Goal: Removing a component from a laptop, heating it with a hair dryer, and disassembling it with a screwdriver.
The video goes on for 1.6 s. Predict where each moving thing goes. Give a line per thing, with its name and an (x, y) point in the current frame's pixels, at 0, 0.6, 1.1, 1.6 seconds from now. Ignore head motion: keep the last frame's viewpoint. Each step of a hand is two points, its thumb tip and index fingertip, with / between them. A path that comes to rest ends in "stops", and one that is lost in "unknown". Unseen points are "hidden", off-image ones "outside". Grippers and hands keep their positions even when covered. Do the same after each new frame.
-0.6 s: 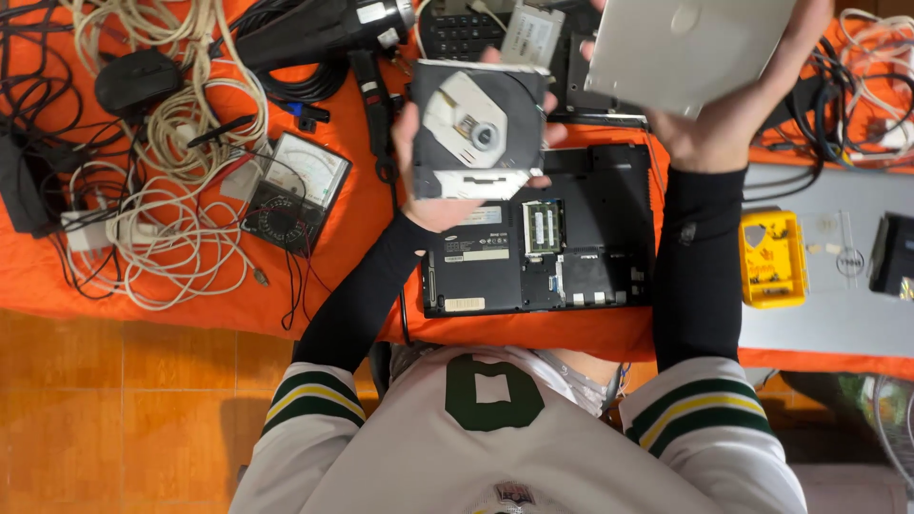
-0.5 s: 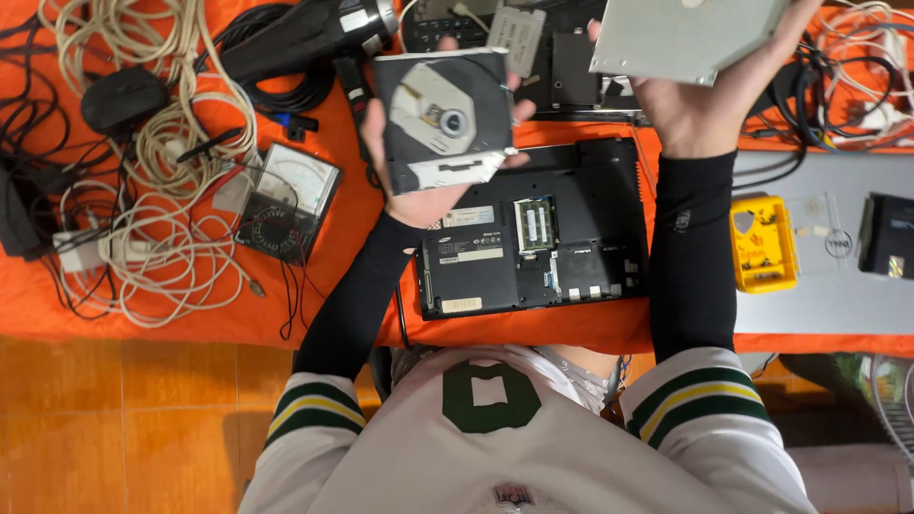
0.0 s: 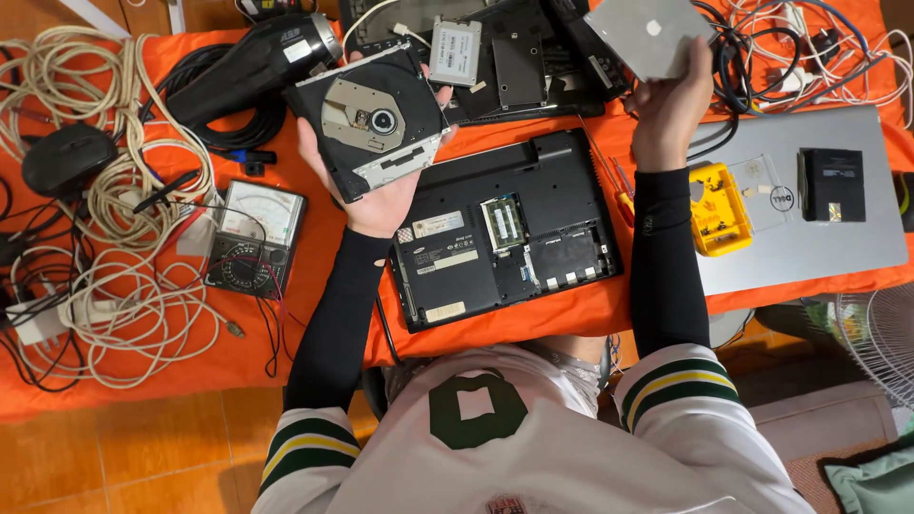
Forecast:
black optical drive tray with spindle: (368, 121) (359, 105) (360, 106) (364, 110)
silver metal optical drive cover: (650, 31) (619, 36) (606, 33) (593, 39)
left hand: (295, 122)/(362, 60) (288, 122)/(335, 68) (287, 119)/(335, 65) (293, 120)/(343, 69)
right hand: (704, 43)/(670, 65) (632, 62)/(652, 43) (621, 64)/(658, 39) (607, 72)/(641, 41)

